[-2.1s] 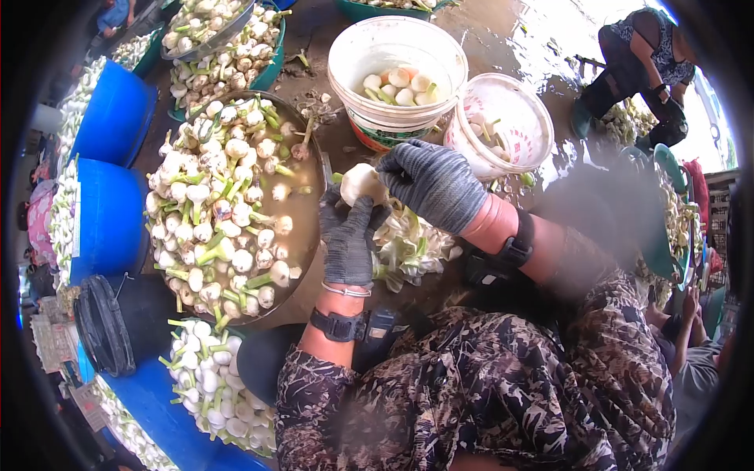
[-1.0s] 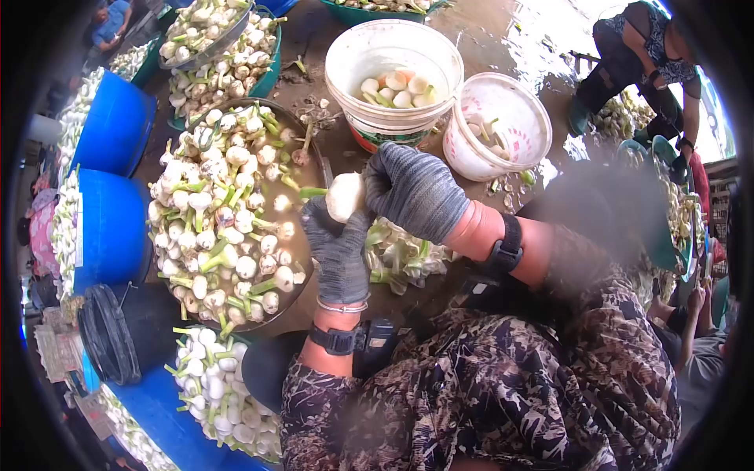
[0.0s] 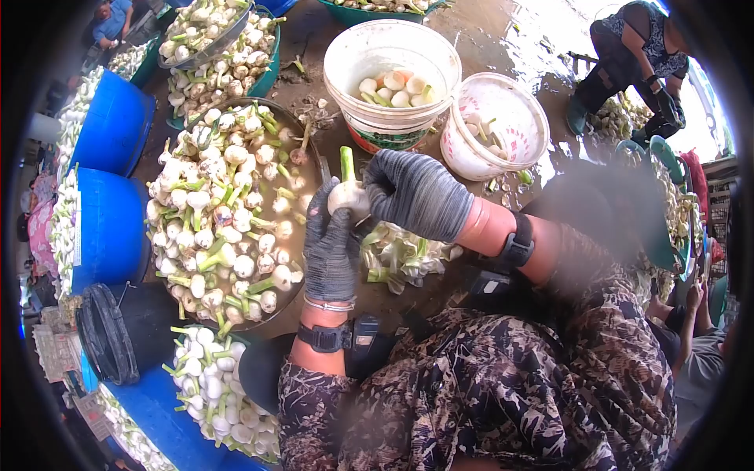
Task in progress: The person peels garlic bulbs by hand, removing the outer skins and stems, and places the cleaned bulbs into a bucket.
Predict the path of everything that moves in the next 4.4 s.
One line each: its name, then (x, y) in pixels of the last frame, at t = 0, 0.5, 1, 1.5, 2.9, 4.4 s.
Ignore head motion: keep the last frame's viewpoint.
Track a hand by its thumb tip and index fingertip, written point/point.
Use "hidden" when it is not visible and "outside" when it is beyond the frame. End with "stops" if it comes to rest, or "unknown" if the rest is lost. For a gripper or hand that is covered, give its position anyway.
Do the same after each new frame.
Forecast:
garlic bulb with green stem: (349, 200) (364, 214) (380, 229) (372, 225) hidden hidden
garlic bulb with dirty skin: (282, 205) (282, 205) (282, 205) (282, 205) (282, 205) (336, 191)
left hand: (342, 207)/(334, 182) (367, 223)/(362, 180) (395, 245)/(378, 185) (385, 240)/(349, 185) (320, 219)/(307, 200) (293, 220)/(316, 199)
right hand: (368, 192)/(381, 185) (396, 195)/(388, 175) (389, 206)/(396, 201) (378, 217)/(375, 207) (332, 137)/(325, 118) (336, 186)/(329, 184)

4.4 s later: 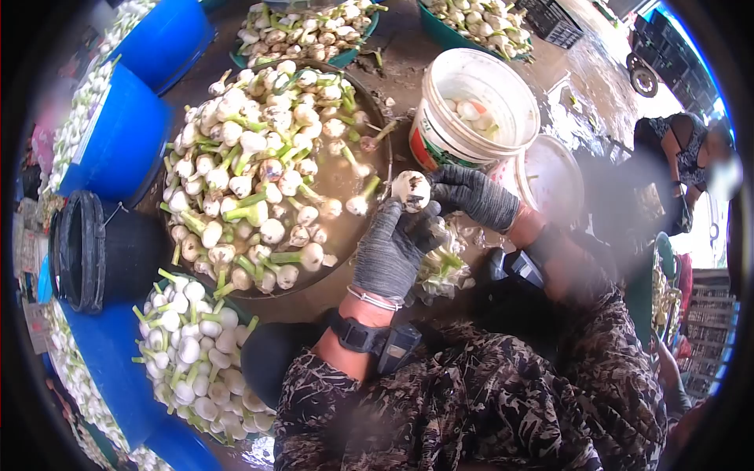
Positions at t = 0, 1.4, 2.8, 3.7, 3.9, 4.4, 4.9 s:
garlic bulb with dirty skin: (410, 191) (427, 201) (437, 212) (452, 240) (443, 229) (439, 217) (447, 245)
left hand: (382, 203)/(410, 192) (446, 208)/(432, 181) (468, 219)/(466, 197) (471, 262)/(469, 209) (465, 253)/(470, 192) (476, 238)/(470, 199) (476, 256)/(482, 218)
right hand: (434, 188)/(423, 183) (475, 194)/(480, 192) (484, 218)/(486, 207) (483, 226)/(489, 220) (481, 204)/(475, 201) (479, 215)/(476, 221) (473, 222)/(476, 221)

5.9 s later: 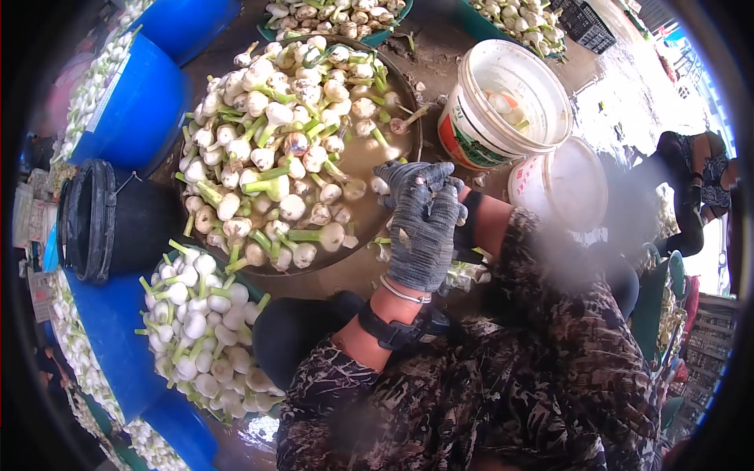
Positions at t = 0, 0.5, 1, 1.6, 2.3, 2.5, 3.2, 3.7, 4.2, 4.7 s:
white garlic bulb with green stem: (381, 185) (474, 170) (521, 196) (517, 202) (540, 219) (530, 222) (522, 222) (482, 198) hidden hidden
left hand: (448, 190)/(453, 174) (428, 182)/(430, 173) (488, 199)/(480, 178) (463, 192)/(482, 176) (512, 213)/(515, 200) (507, 229)/(503, 196) (497, 231)/(490, 191) (455, 192)/(451, 169) (445, 192)/(434, 168) (411, 192)/(397, 174)
right hand: (392, 187)/(382, 177) (459, 196)/(458, 151) (518, 199)/(520, 195) (537, 174)/(540, 172) (516, 218)/(520, 209) (510, 216)/(514, 209) (509, 219)/(512, 215) (496, 243)/(499, 220) (480, 124)/(481, 104) (395, 169)/(392, 149)

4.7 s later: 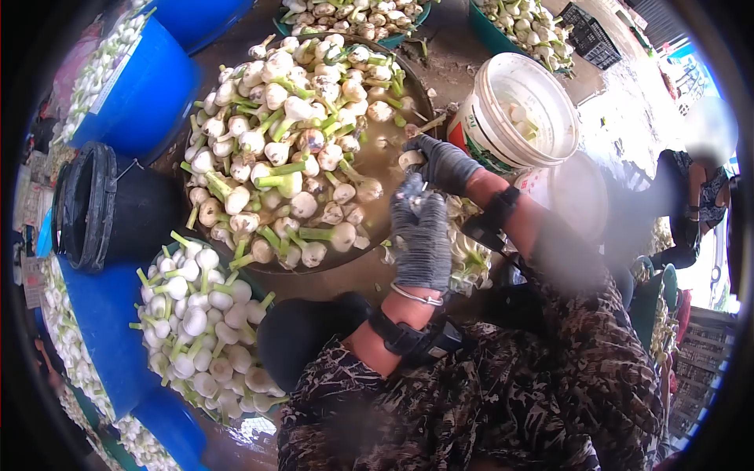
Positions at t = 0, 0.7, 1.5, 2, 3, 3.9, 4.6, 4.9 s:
small garlic bulb: (410, 159) (507, 206) (507, 221) (502, 231) hidden hidden hidden hidden
small garlic bulb with thin stem: hidden hidden hidden hidden hidden (398, 170) (506, 202) (509, 206)
left hand: (435, 196)/(420, 178) (507, 210)/(497, 193) (521, 228)/(510, 197) (503, 242)/(513, 198) (511, 231)/(504, 201) (413, 194)/(380, 170) (507, 207)/(498, 188) (508, 209)/(507, 189)
right hand: (412, 173)/(410, 152) (532, 211)/(536, 205) (527, 225)/(531, 217) (518, 234)/(517, 224) (595, 182)/(600, 182) (400, 182)/(397, 162) (527, 209)/(532, 205) (540, 194)/(541, 194)

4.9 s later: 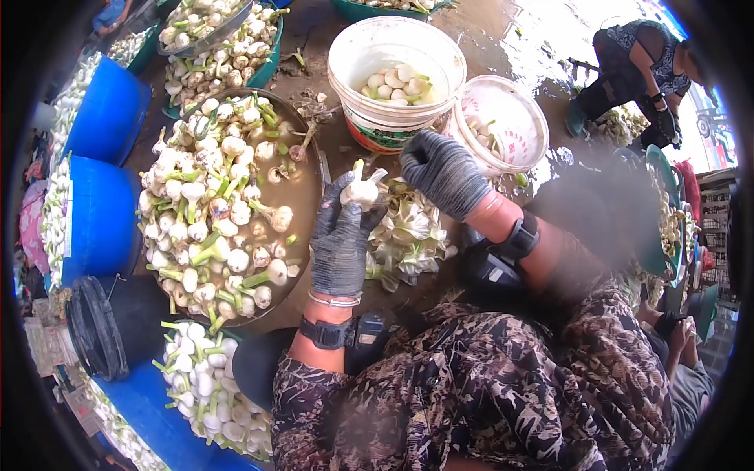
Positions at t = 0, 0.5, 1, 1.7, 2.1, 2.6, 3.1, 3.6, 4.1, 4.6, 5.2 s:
small garlic bulb with thin stem: (359, 194) (361, 204) (375, 213) (375, 218) (350, 212) hidden hidden hidden hidden hidden hidden
garlic bulb with brown base: hidden hidden hidden hidden hidden hidden hidden (336, 185) (364, 186) (367, 191) (359, 194)
left hand: (353, 201)/(355, 178) (348, 209)/(356, 185) (385, 212)/(391, 189) (391, 231)/(379, 193) (341, 203)/(350, 193) (371, 208)/(359, 183) (302, 223)/(299, 203) (314, 211)/(349, 193) (368, 198)/(354, 179) (366, 205)/(351, 181) (368, 205)/(348, 182)
right hand: (406, 158)/(410, 156) (409, 151)/(412, 144) (397, 204)/(404, 197) (392, 218)/(397, 205) (403, 239)/(402, 225) (489, 104)/(493, 95) (287, 237)/(282, 228) (362, 160)/(354, 166) (400, 172)/(402, 169) (393, 172)/(398, 170) (393, 191)/(397, 185)

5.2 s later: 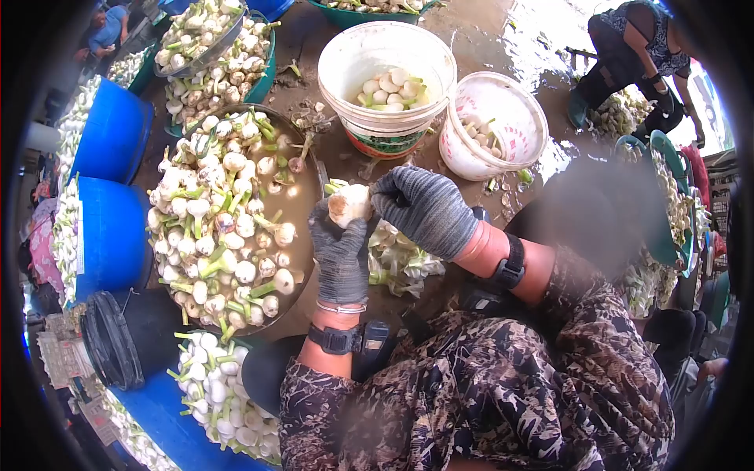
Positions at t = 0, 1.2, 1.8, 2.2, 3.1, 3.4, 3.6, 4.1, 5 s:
garlic bulb with brown base: (349, 205) (366, 228) (378, 233) (372, 222) (468, 115) hidden hidden hidden hidden
large garlic bulb: (284, 233) (284, 233) (284, 233) (284, 233) (284, 233) (284, 233) (286, 227) (295, 205) (353, 203)
left hand: (359, 215)/(339, 193) (375, 233)/(368, 196) (389, 246)/(375, 208) (388, 236)/(372, 203) (369, 220)/(365, 200) (336, 234)/(334, 211) (293, 246)/(292, 226) (275, 234)/(271, 220) (348, 213)/(338, 195)
right hand: (381, 201)/(385, 195) (396, 227)/(394, 215) (392, 218)/(400, 212) (392, 207)/(399, 203) (457, 128)/(459, 115) (340, 198)/(326, 188) (297, 241)/(280, 239) (293, 217)/(292, 190) (384, 181)/(391, 177)

